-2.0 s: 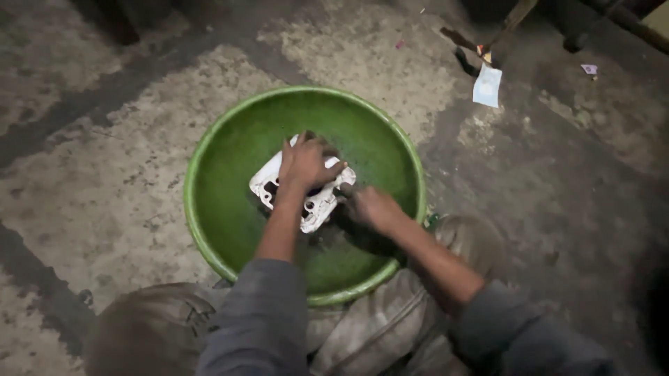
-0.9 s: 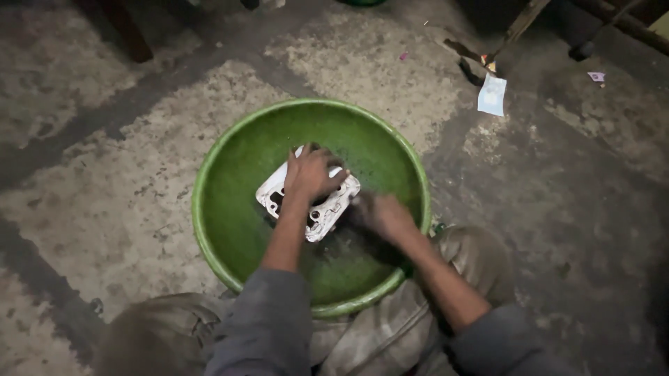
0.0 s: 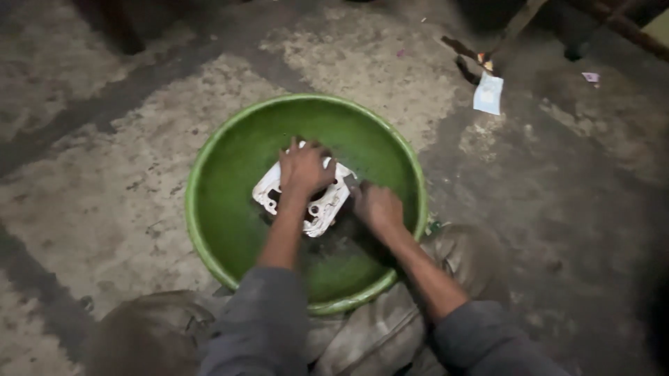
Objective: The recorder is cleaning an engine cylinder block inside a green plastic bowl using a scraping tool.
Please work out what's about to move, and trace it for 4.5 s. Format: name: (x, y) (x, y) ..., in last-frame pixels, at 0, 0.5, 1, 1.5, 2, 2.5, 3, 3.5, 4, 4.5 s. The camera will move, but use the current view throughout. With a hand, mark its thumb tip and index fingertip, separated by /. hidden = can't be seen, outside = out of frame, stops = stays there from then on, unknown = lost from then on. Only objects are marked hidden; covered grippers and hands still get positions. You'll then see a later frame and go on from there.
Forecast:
flat metal scraping tool: (354, 187) (353, 203) (345, 202) (349, 203) (350, 202) (353, 197) (354, 190) (348, 193) (340, 199) (345, 192)
left hand: (331, 162)/(327, 156) (332, 157)/(316, 146) stops
right hand: (348, 191)/(358, 194) (358, 211)/(359, 196) (362, 211)/(357, 209) (360, 211)/(351, 196) (354, 206)/(349, 192) (355, 202)/(351, 193) (370, 203)/(373, 204) (361, 208)/(359, 203) (355, 214)/(350, 204) (349, 207)/(348, 198)

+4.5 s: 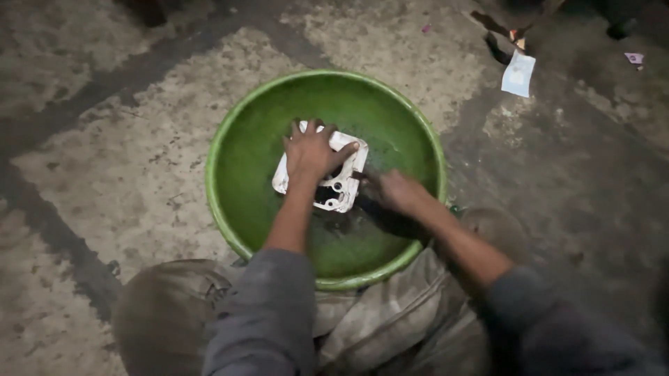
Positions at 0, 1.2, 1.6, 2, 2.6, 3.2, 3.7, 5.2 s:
flat metal scraping tool: (360, 176) (360, 181) (358, 179) (358, 187) (358, 179) (361, 182) (363, 180) (363, 214)
right hand: (363, 193)/(362, 183) (361, 200)/(357, 183) (356, 191)/(366, 186) (358, 194)/(369, 192) (358, 187)/(362, 181) (364, 190)/(365, 178) (363, 194)/(365, 182) (359, 199)/(371, 208)

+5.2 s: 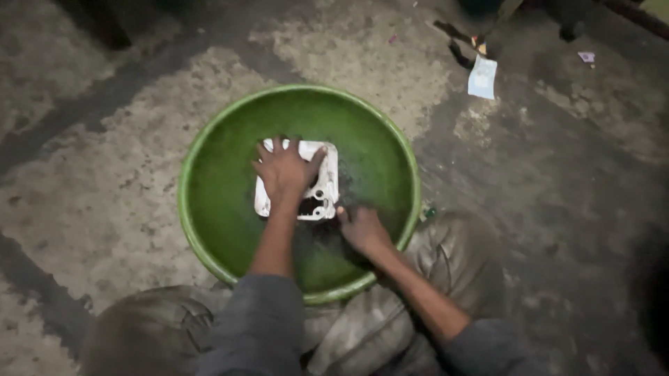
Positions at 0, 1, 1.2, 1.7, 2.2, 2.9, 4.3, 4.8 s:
flat metal scraping tool: (343, 226) (343, 224) (343, 228) (340, 219) (348, 232) (349, 206) stops
right hand: (338, 211)/(350, 219) (337, 195)/(351, 215) (336, 207)/(351, 221) (339, 194)/(353, 213) (345, 204)/(351, 211) (360, 216)/(355, 203) (358, 213)/(349, 200) (346, 217)/(347, 204)

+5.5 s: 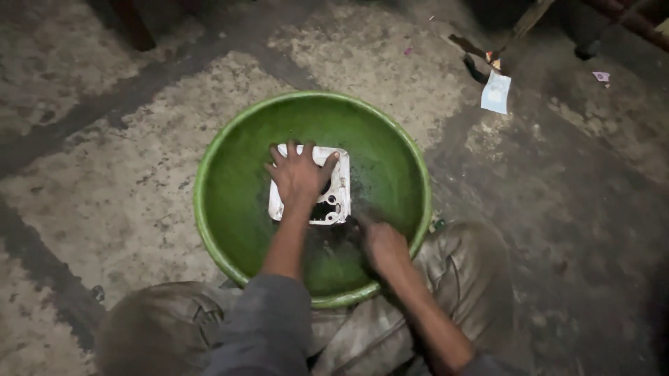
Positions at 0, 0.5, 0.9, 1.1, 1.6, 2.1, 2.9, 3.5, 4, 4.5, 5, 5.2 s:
flat metal scraping tool: (354, 222) (349, 223) (366, 222) (368, 206) (349, 217) (342, 223) (354, 186) (356, 206) (358, 204) (358, 199) stops
left hand: (336, 157)/(309, 143) (335, 157)/(308, 142) (336, 154)/(307, 139) (339, 159)/(313, 142) (340, 161)/(316, 145) (337, 159)/(312, 142) (348, 174)/(327, 152) (347, 170)/(329, 151) (348, 168)/(329, 148) (350, 169)/(332, 150) stops
right hand: (354, 230)/(354, 215) (360, 236)/(358, 228) (364, 220)/(368, 224) (370, 205)/(371, 197) (350, 203)/(361, 206) (345, 206)/(352, 210) (358, 165)/(362, 169) (354, 196)/(359, 194) (354, 193)/(359, 188) stops

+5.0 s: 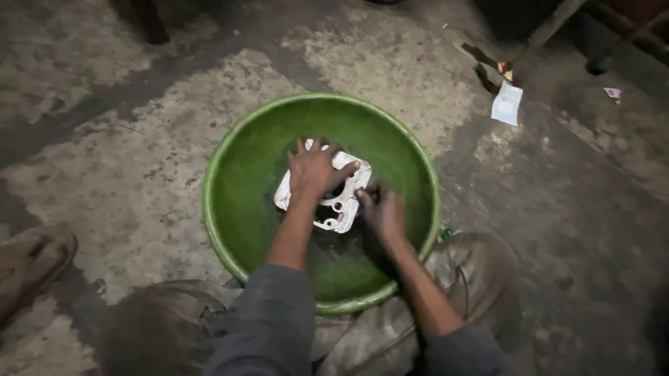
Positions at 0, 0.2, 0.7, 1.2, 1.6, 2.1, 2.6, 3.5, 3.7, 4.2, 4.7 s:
flat metal scraping tool: (366, 200) (366, 196) (364, 207) (361, 207) (360, 213) (360, 219) (363, 216) (358, 228) (358, 213) (356, 224) (359, 234)
right hand: (359, 193)/(370, 193) (359, 188)/(369, 189) (357, 200)/(370, 200) (356, 198)/(363, 192) (356, 208)/(364, 204) (355, 210)/(366, 193) (359, 210)/(369, 203) (352, 220)/(362, 213) (354, 202)/(362, 197) (355, 213)/(360, 211) (364, 197)/(367, 199)

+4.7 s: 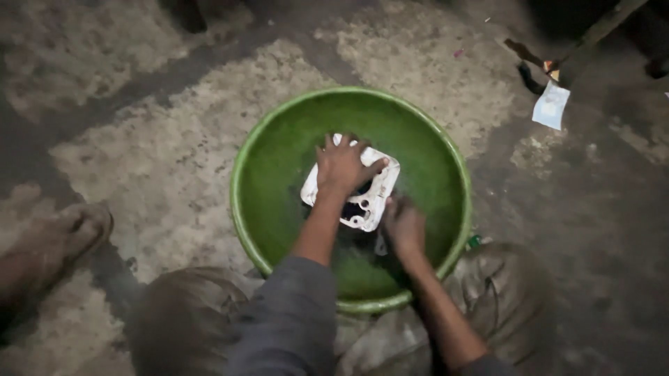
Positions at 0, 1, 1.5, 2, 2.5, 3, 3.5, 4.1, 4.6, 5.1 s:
silver engine cylinder block: (350, 183) (349, 183) (347, 184) (346, 186) (342, 188) (351, 184) (348, 189) (349, 180) (331, 188) (330, 196)
flat metal scraping tool: (382, 236) (382, 212) (393, 189) (390, 195) (392, 201) (387, 211) (396, 244) (378, 231) (369, 221) hidden
left hand: (386, 165)/(368, 144) (384, 164)/(365, 143) (384, 165)/(363, 143) (386, 170)/(368, 149) (381, 166)/(376, 155) (387, 163)/(371, 141) (385, 160)/(373, 143) (342, 178)/(309, 168) (314, 184)/(296, 172) (327, 186)/(302, 161)
right hand: (389, 199)/(392, 200) (396, 177)/(398, 186) (400, 161)/(405, 170) (401, 166)/(404, 175) (396, 168)/(402, 175) (389, 190)/(394, 194) (400, 210)/(405, 214) (387, 204)/(406, 193) (362, 224)/(359, 203) (339, 257)/(321, 238)

